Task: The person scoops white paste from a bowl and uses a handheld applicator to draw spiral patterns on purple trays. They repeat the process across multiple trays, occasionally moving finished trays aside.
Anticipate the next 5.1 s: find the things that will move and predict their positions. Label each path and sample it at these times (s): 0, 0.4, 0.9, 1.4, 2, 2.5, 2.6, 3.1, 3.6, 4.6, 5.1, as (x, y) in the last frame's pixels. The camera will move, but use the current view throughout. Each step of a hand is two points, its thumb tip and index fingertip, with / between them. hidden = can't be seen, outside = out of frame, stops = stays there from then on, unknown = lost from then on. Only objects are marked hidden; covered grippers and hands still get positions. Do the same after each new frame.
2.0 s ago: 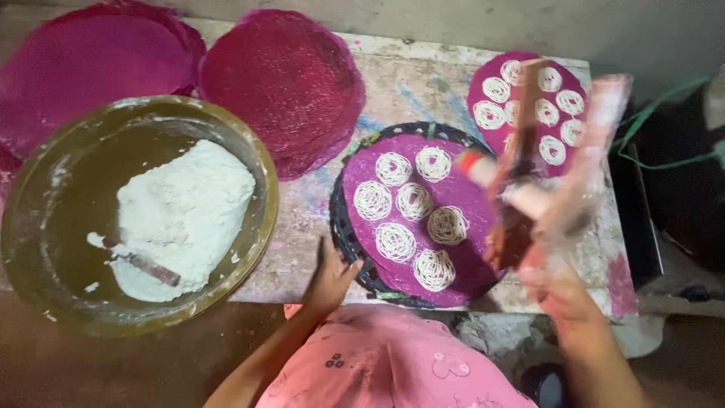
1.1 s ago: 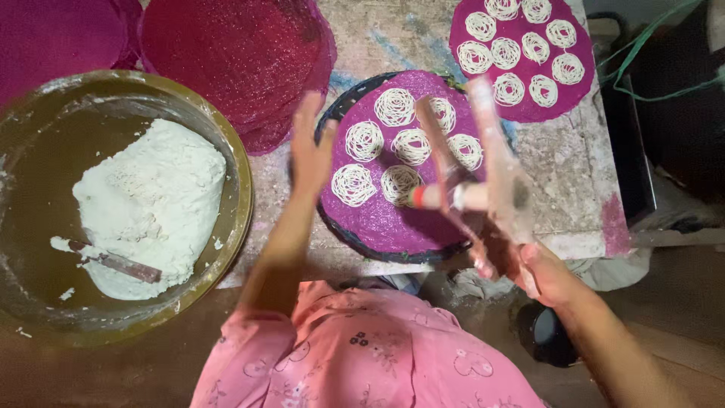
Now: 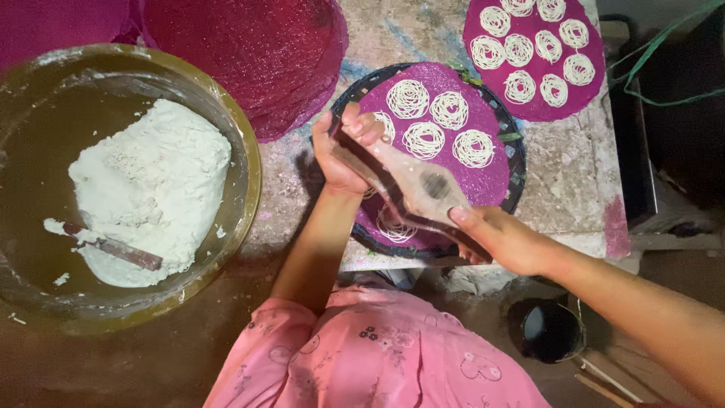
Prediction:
wooden dough press: (421, 190) (432, 183) (453, 171) (491, 181) (521, 186) (493, 195) (495, 193) (495, 189) (437, 204) (414, 198) (427, 182)
left hand: (325, 115)/(344, 125) (347, 110)/(372, 118) (385, 211)/(382, 183) (405, 243)/(402, 219) (291, 196)/(263, 148) (455, 270)/(464, 257) (455, 269)/(465, 261) (452, 258)/(465, 254) (328, 139)/(402, 100) (295, 131)/(328, 151) (376, 142)/(400, 154)
right hand: (461, 210)/(471, 255) (474, 201)/(483, 236) (486, 202)/(475, 222) (540, 233)/(489, 234) (548, 210)/(476, 244) (506, 217)/(461, 269) (506, 217)/(461, 267) (508, 217)/(462, 263) (500, 214)/(466, 243) (453, 207)/(469, 246) (466, 194)/(476, 221)

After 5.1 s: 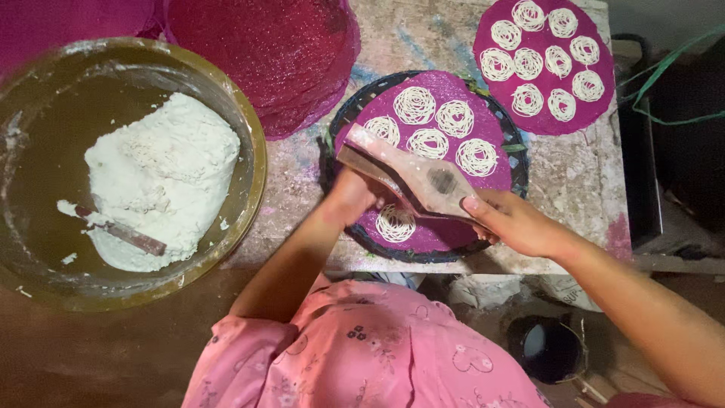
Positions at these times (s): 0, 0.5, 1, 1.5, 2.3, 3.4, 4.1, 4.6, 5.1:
wooden dough press: (428, 187) (462, 184) (468, 200) (464, 198) (487, 176) (220, 329) (114, 195) (1, 202) outside
left hand: (381, 145)/(403, 159) (381, 172)/(385, 144) (382, 117)/(403, 145) (382, 115)/(403, 143) (435, 161)/(443, 167) (204, 342)/(206, 337) (138, 239)/(149, 218) (37, 210)/outside (35, 211)/outside
right hand: (465, 201)/(475, 228) (498, 206)/(489, 238) (504, 218)/(498, 247) (502, 216)/(501, 251) (520, 205)/(514, 222) (307, 307)/(325, 283) (84, 177)/(11, 141) (164, 198)/(142, 187) (124, 184)/(135, 172)

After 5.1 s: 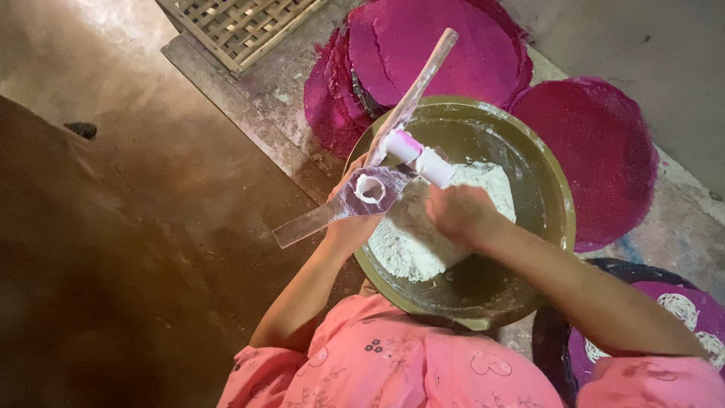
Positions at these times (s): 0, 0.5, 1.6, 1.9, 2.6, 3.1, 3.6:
wooden dough press: (376, 176) (377, 175) (406, 187) (424, 200) (416, 164) (409, 139) (531, 208)
flat brown spatula: (413, 243) (409, 239) (481, 224) (459, 233) (449, 160) (449, 198) hidden
left hand: (393, 192)/(381, 158) (394, 189)/(384, 161) (412, 214)/(423, 179) (431, 219)/(443, 181) (417, 181)/(413, 139) (416, 162)/(408, 114) (467, 263)/(495, 241)
right hand: (428, 203)/(436, 199) (428, 251)/(415, 244) (556, 258)/(525, 228) (495, 250)/(481, 228) (496, 228)/(480, 181) (469, 223)/(463, 195) (652, 241)/(574, 152)

